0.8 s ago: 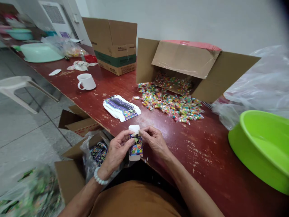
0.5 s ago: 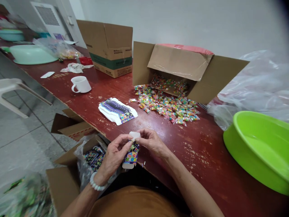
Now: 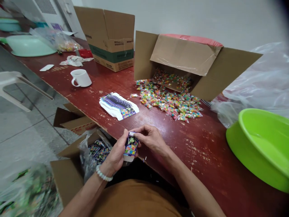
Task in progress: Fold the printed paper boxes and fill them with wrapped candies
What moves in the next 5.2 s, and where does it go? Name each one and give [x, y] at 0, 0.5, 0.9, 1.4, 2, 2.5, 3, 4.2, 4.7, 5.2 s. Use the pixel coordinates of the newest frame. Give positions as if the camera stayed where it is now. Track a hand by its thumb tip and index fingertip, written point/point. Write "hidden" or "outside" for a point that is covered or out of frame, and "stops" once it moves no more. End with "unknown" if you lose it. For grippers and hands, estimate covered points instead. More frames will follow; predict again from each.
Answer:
purple printed paper candy box: [131, 146] [132, 145] [130, 144] [129, 172] [118, 153] [122, 154] [120, 158] [123, 159] hidden hidden
colorful wrapped candy: hidden hidden hidden hidden [130, 143] [124, 146] hidden hidden hidden hidden
left hand: [129, 129]/[139, 132] [132, 129]/[139, 127] [131, 128]/[138, 127] [130, 163]/[130, 161] [124, 158]/[126, 151] [128, 154]/[129, 147] [124, 144]/[130, 146] [124, 137]/[135, 136] [108, 142]/[108, 138] [125, 115]/[122, 110]
right hand: [133, 134]/[134, 135] [136, 134]/[138, 136] [137, 135]/[133, 137] [146, 108]/[145, 104] [131, 140]/[133, 133] [134, 134]/[133, 129] [126, 149]/[128, 140] [125, 148]/[125, 151] [144, 114]/[143, 110] [144, 109]/[143, 108]

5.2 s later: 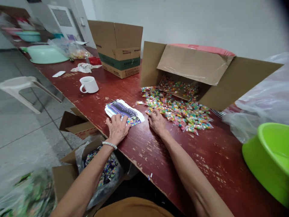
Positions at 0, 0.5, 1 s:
purple printed paper candy box: [133, 121] [139, 135] [137, 177]
colorful wrapped candy: [149, 113] [154, 123] [154, 123]
left hand: [131, 124]/[128, 119] [138, 137]/[129, 137] [144, 188]/[150, 179]
right hand: [150, 118]/[149, 116] [154, 131]/[153, 127] [140, 164]/[139, 143]

